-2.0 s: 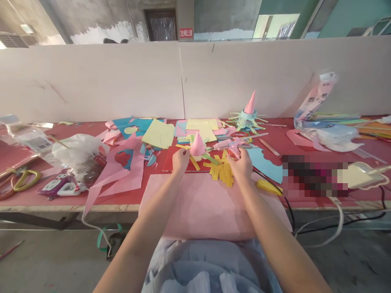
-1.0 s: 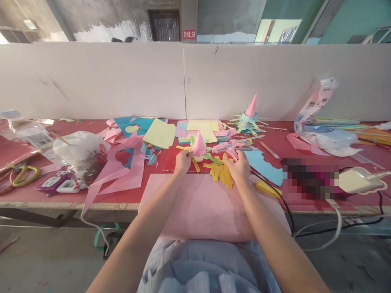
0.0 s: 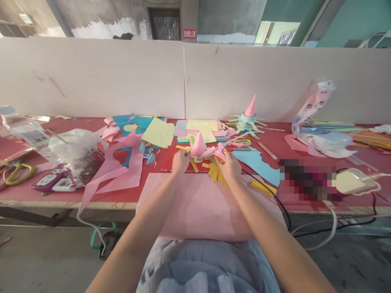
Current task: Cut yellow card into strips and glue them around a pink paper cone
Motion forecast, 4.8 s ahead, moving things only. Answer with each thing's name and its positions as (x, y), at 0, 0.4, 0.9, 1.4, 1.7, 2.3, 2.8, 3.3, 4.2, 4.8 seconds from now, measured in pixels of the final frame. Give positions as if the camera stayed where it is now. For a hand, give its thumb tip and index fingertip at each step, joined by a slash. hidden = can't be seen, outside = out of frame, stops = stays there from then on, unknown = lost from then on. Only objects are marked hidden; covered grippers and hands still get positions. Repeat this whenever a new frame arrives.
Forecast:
pink hot glue gun: (219, 152) (219, 152) (219, 152) (219, 151) (221, 151) (237, 155) stops
yellow card strip: hidden hidden hidden hidden hidden hidden (207, 158) (207, 158) (215, 158) (207, 156)
left hand: (188, 154)/(190, 159) (188, 153)/(190, 159) (188, 153)/(190, 159) (189, 153)/(189, 159) (189, 152)/(190, 158) (191, 147)/(194, 151) (198, 149)/(199, 149) (201, 153)/(200, 153) (210, 165)/(208, 166) (207, 158)/(204, 164)
right hand: (218, 159)/(222, 152) (220, 158)/(222, 152) (220, 159)/(222, 151) (220, 158)/(222, 151) (221, 158)/(225, 151) (235, 154)/(240, 152) (211, 161)/(210, 164) (212, 161)/(213, 164) (221, 153)/(220, 156) (215, 156)/(213, 157)

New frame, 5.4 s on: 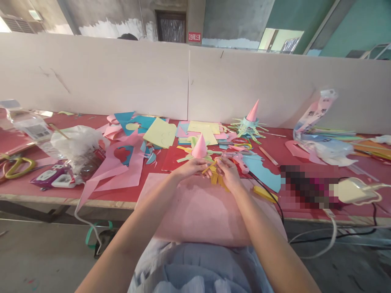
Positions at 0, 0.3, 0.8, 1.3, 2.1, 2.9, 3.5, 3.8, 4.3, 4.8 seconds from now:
yellow card strip: (210, 167) (211, 164) (208, 157) (204, 159) (201, 161) (200, 164) stops
left hand: (209, 165)/(215, 168) (209, 165)/(212, 164) (208, 160)/(205, 162) (205, 156)/(202, 158) (200, 154)/(199, 154) (199, 160)/(198, 159) stops
right hand: (217, 160)/(214, 161) (219, 158)/(216, 156) (206, 165)/(208, 168) (206, 168)/(206, 170) (205, 169)/(200, 168) (201, 171)/(199, 173) stops

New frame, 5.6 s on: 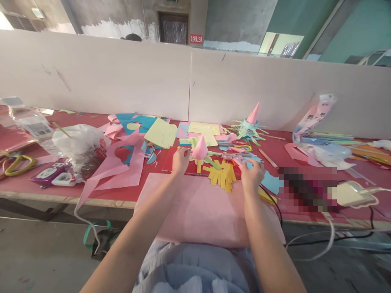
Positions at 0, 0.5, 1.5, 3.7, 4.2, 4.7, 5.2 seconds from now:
pink hot glue gun: (240, 161) (239, 161) (245, 156) (267, 162) stops
slim white pen: hidden hidden hidden hidden hidden (233, 140) (224, 145)
left hand: (188, 151)/(192, 153) (183, 149)/(186, 150) (199, 132)/(200, 133) (198, 153)/(193, 143) stops

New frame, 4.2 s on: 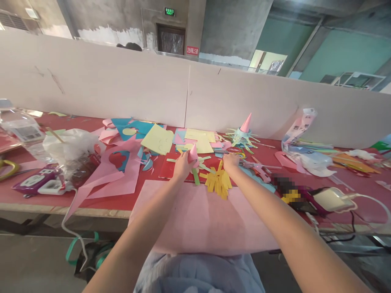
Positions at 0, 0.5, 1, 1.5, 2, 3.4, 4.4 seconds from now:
pink paper cone with fringe strips: (194, 154) (193, 154) (193, 154) (180, 147) (189, 153) (188, 154) (194, 156)
slim white pen: hidden (228, 148) (220, 153) (217, 162) (223, 170) (231, 172) (230, 187)
pile of yellow card strips: (218, 180) (218, 180) (218, 180) (218, 180) (218, 180) (218, 180) (228, 186)
left hand: (195, 160)/(191, 151) (195, 160)/(190, 150) (195, 161)/(190, 151) (184, 152)/(178, 146) (191, 160)/(187, 150) (203, 169)/(202, 168) (192, 157)/(190, 157)
right hand: (228, 161)/(226, 161) (223, 153)/(221, 155) (219, 150)/(220, 151) (220, 162)/(218, 159) (218, 164)/(218, 172) (224, 163)/(221, 167) (224, 183)/(224, 187)

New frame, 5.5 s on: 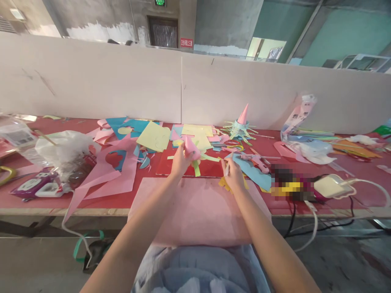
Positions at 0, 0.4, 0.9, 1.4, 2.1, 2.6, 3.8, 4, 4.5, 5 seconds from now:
pink paper cone with fringe strips: (191, 148) (198, 154) stops
slim white pen: (229, 169) (231, 166) (216, 160) (216, 159) (215, 160) (215, 160) (216, 160) (217, 160) (214, 161) (213, 161)
left hand: (192, 153)/(189, 142) (199, 163)/(196, 149) (198, 159)/(195, 147) (198, 181)/(198, 169) (198, 184)/(198, 173) stops
right hand: (223, 162)/(222, 161) (227, 160)/(225, 157) (211, 154)/(208, 162) (207, 156)/(205, 164) (203, 158)/(203, 165) (202, 159)/(205, 165) (205, 158)/(207, 164) (205, 158)/(208, 164) (202, 159)/(205, 166) (201, 160)/(204, 167)

